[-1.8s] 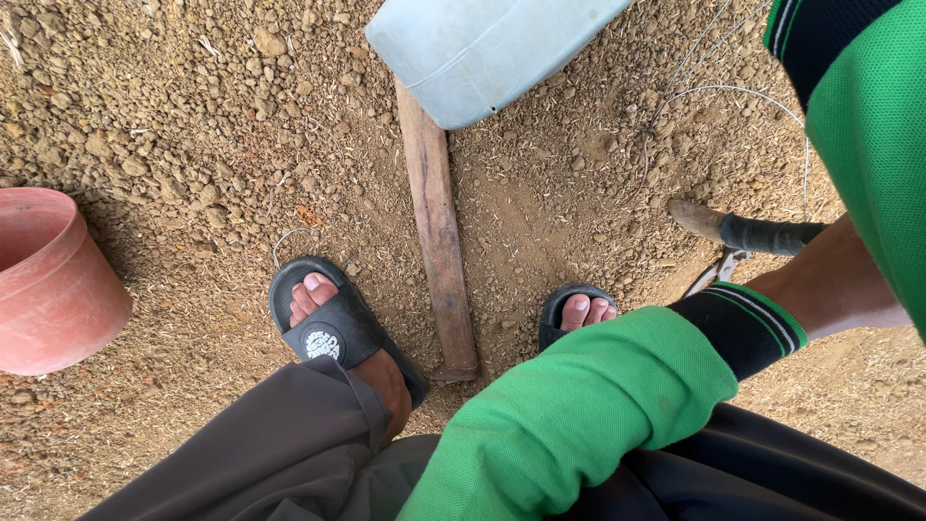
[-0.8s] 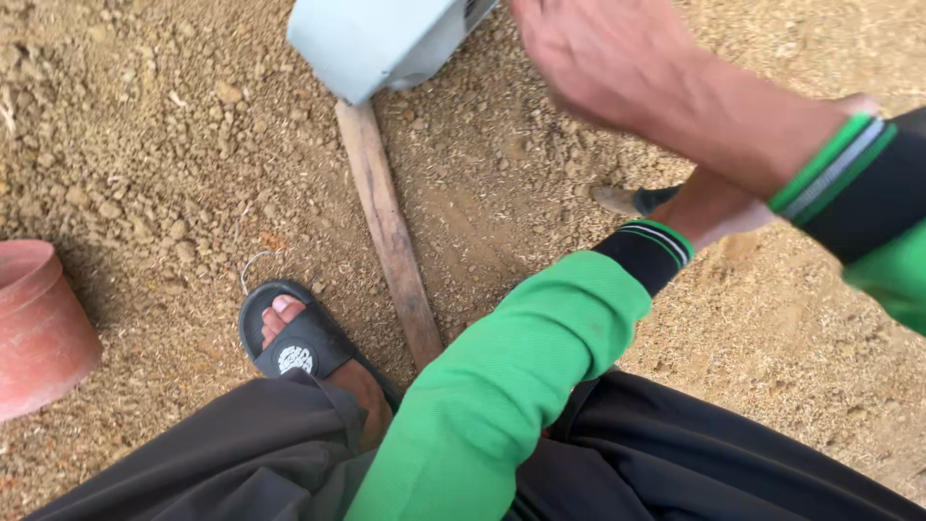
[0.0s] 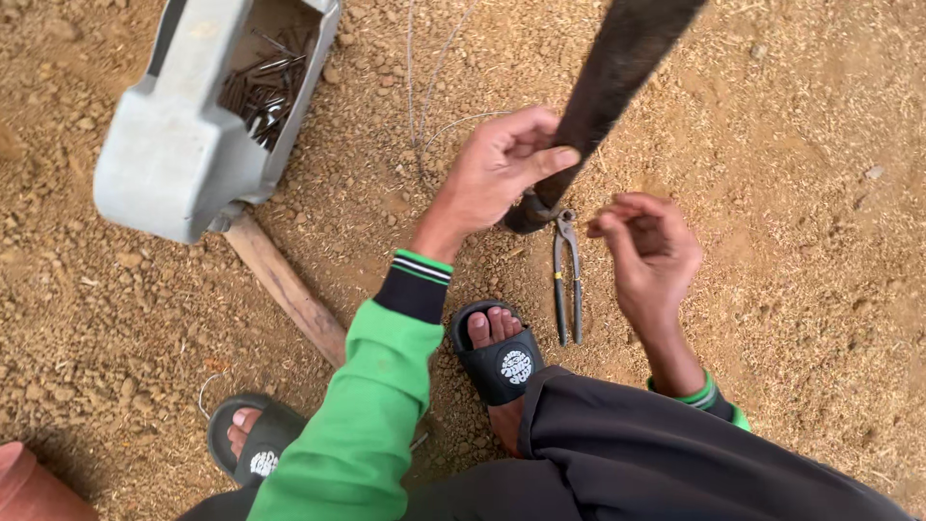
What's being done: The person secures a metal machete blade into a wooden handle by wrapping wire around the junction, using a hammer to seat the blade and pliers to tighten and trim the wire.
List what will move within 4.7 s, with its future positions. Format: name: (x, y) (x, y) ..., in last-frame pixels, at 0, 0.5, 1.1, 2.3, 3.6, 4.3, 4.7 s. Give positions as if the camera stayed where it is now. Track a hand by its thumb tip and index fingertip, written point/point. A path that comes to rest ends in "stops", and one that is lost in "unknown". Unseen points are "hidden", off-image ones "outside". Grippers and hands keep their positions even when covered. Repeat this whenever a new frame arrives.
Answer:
machete with wooden handle: (596, 101) (590, 89) (607, 100) (616, 113) (638, 112) (525, 111) (524, 107)
small rusty nail: (592, 221) (556, 206) (554, 210) hidden hidden (525, 206) (524, 201)
left hand: (573, 160)/(575, 150) (565, 162)/(563, 151) (579, 164)/(580, 152) (596, 155)/(603, 145) (608, 157)/(601, 151) (523, 127)/(536, 106) (518, 125)/(532, 104)
right hand: (612, 214)/(615, 201) (562, 207)/(568, 201) (556, 212)/(564, 206) (571, 199)/(576, 197) (552, 212)/(574, 197) (513, 209)/(533, 190) (510, 206)/(531, 197)

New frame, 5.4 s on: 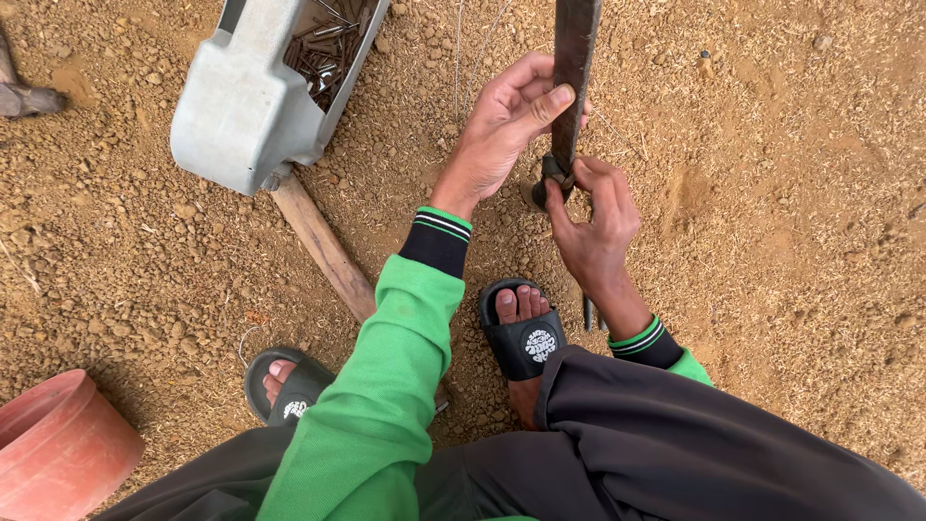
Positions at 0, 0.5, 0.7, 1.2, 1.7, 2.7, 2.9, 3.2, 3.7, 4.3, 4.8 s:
machete with wooden handle: (572, 80) (573, 79) (561, 52) outside outside (635, 42) (642, 44) (668, 40) (676, 43) (678, 51) (681, 59)
ball-peen hammer: (17, 90) (17, 90) (17, 90) (17, 90) (50, 32) (856, 244) (704, 218) (673, 180) (677, 167) (681, 168) (664, 181)
left hand: (568, 97)/(578, 83) (569, 100)/(580, 88) (560, 99)/(563, 96) (600, 97)/(595, 63) (628, 129)/(620, 78) (620, 112)/(634, 67) (631, 116)/(643, 81) (638, 119)/(648, 88) (643, 116)/(642, 108) (645, 115)/(640, 114) (651, 120)/(651, 111)
right hand: (550, 180)/(575, 165) (553, 178)/(575, 165) (558, 179)/(576, 160) (137, 107)/(46, 87) outside (824, 302)/(816, 276) (704, 250)/(702, 232) (672, 216)/(694, 169) (666, 202)/(692, 160) (674, 201)/(694, 160) (671, 203)/(688, 165)

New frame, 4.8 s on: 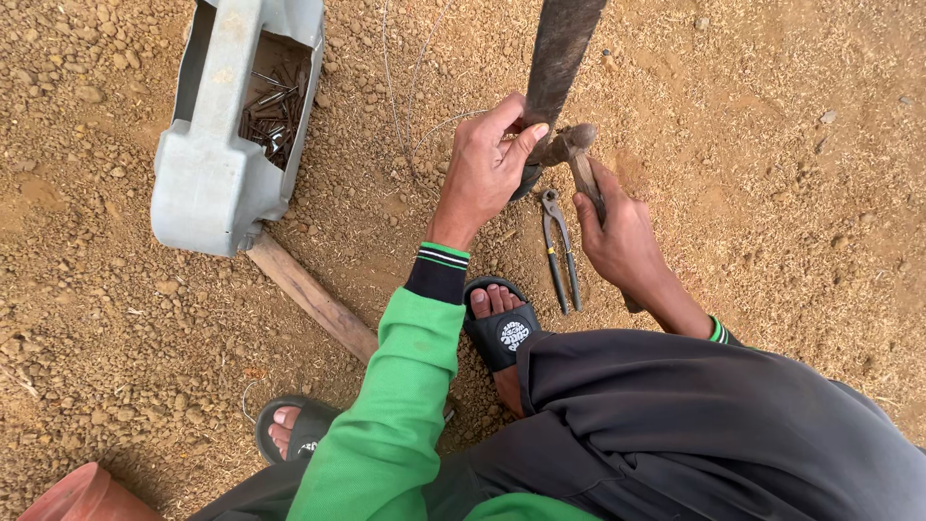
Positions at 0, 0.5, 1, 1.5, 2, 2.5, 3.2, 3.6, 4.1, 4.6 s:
machete with wooden handle: (553, 72) (545, 75) (553, 76) (560, 72) (548, 83) (429, 123) (539, 133) (573, 136) (626, 103) (708, 123)
ball-peen hammer: (582, 171) (591, 159) (575, 169) (587, 162) (609, 166) (544, 259) (546, 277) stops
gray plastic jug of nails: (237, 119) (237, 119) (237, 119) (237, 119) (237, 119) (237, 119) (237, 119) (237, 119) (237, 119) (295, 146)
left hand: (544, 125)/(543, 118) (542, 126)/(544, 110) (544, 124)/(540, 122) (549, 124)/(544, 120) (543, 130)/(541, 127) (449, 155)/(454, 142) (521, 219)/(524, 211) (531, 220)/(536, 211) (571, 194)/(575, 175) (614, 209)/(611, 178)
right hand: (588, 189)/(595, 153) (589, 189)/(598, 151) (579, 191)/(589, 157) (579, 184)/(592, 147) (600, 186)/(599, 179) (535, 270)/(546, 260) (539, 285)/(563, 291) (540, 291)/(563, 300) (351, 202)/(327, 177) (303, 131)/(291, 109)

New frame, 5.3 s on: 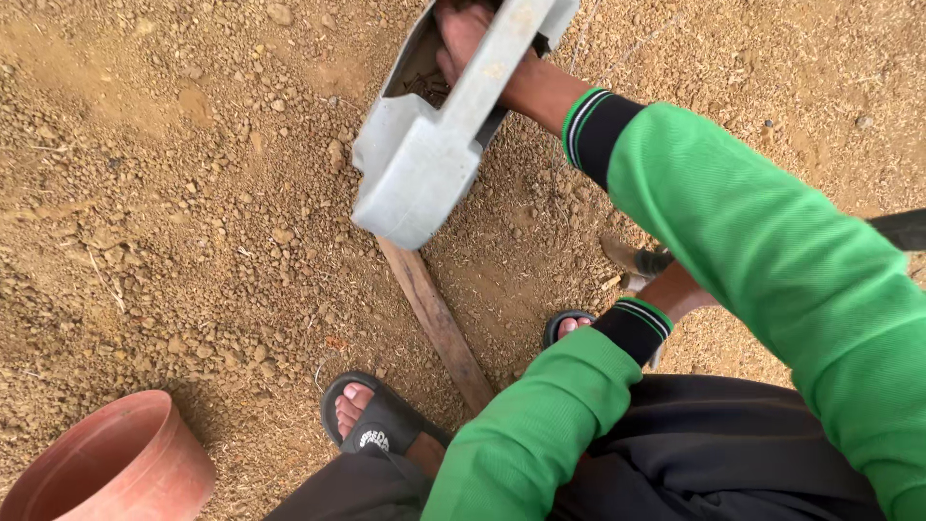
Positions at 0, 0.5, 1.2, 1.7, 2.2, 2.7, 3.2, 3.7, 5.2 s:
machete with wooden handle: (894, 232) (864, 190) (860, 217) (821, 186) (824, 195) (813, 197) (776, 179) (770, 173) (788, 173)
ball-peen hammer: (644, 313) (644, 313) (644, 313) (644, 313) (644, 313) (644, 313) (644, 313) (648, 293) (765, 277)
gray plastic jug of nails: (451, 110) (431, 75) (413, 63) stops
left hand: (752, 289)/(753, 261) (701, 253)/(690, 220) (786, 251)/(798, 241) (757, 236)/(770, 226) (761, 238)/(771, 228) (761, 235)/(771, 225) (748, 215)/(759, 200) (749, 202)/(764, 188) (764, 204)/(774, 193)
right hand: (448, 50)/(451, 30) (522, 97)/(526, 84) (793, 337)/(793, 333) (701, 265)/(703, 258) (690, 268)/(697, 259) (688, 268)/(698, 265) (705, 271)/(704, 259) (635, 303)/(638, 299) (750, 301)/(774, 271)

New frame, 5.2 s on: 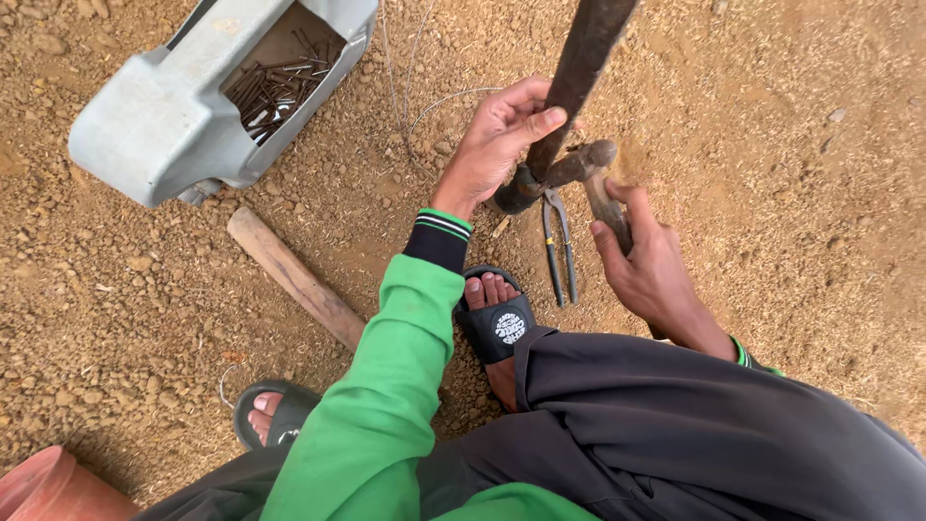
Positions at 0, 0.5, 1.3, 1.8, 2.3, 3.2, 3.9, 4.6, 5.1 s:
machete with wooden handle: (574, 80) (578, 81) (580, 79) (559, 82) (565, 87) (539, 99) (485, 97) (497, 83) (517, 120)
ball-peen hammer: (598, 191) (629, 172) (595, 179) (609, 183) (607, 173) (575, 243) (556, 269) (578, 299) (578, 299)
left hand: (565, 118)/(575, 105) (566, 118)/(574, 110) (566, 115)/(571, 110) (555, 106)/(560, 100) (559, 104)/(562, 103) (540, 92)/(549, 83) (477, 82)/(502, 52) (515, 82)/(528, 71) (538, 58)/(527, 70)
right hand: (602, 221)/(618, 183) (607, 210)/(625, 174) (602, 208)/(614, 173) (611, 219)/(628, 181) (599, 203)/(616, 168) (565, 262)/(579, 243) (551, 274)/(573, 267) (468, 210)/(482, 175) (493, 191)/(518, 162)

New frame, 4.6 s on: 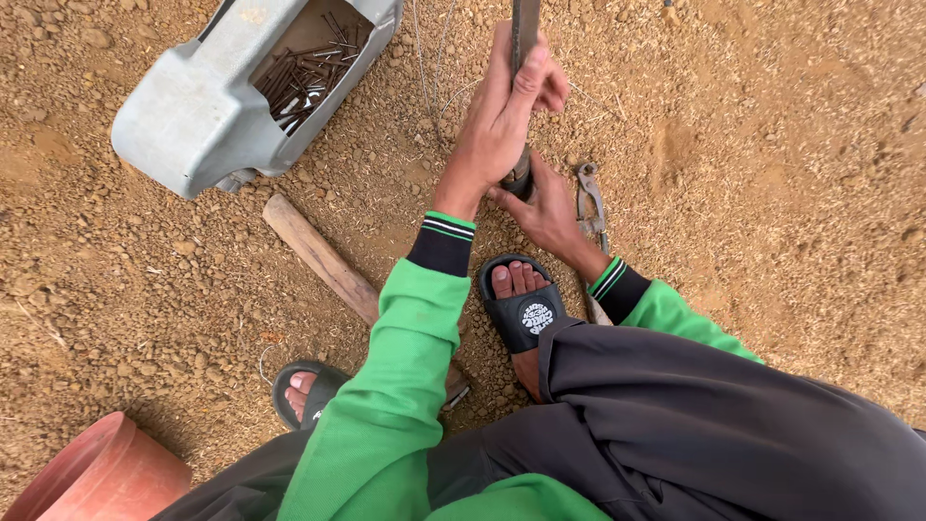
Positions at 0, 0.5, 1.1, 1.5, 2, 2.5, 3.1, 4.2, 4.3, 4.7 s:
machete with wooden handle: (522, 58) (541, 100) (526, 92) (528, 92) (510, 92) (495, 91) (486, 93) (470, 36) (471, 33) (517, 47)
left hand: (538, 59)/(556, 44) (562, 32)/(551, 45) (536, 32)/(528, 57) (545, 41)/(536, 57) (503, 27)/(499, 63) (483, 24)/(473, 69) (470, 28)/(466, 70) (494, 45)/(475, 79) (498, 48)/(481, 77) (536, 59)/(523, 88)
right hand: (491, 194)/(507, 157) (516, 176)/(545, 145) (521, 180)/(536, 156) (514, 166)/(536, 116) (509, 171)/(534, 113) (506, 180)/(529, 141) (504, 185)/(526, 151) (569, 115)/(570, 80) (557, 115)/(559, 75) (564, 117)/(563, 118)

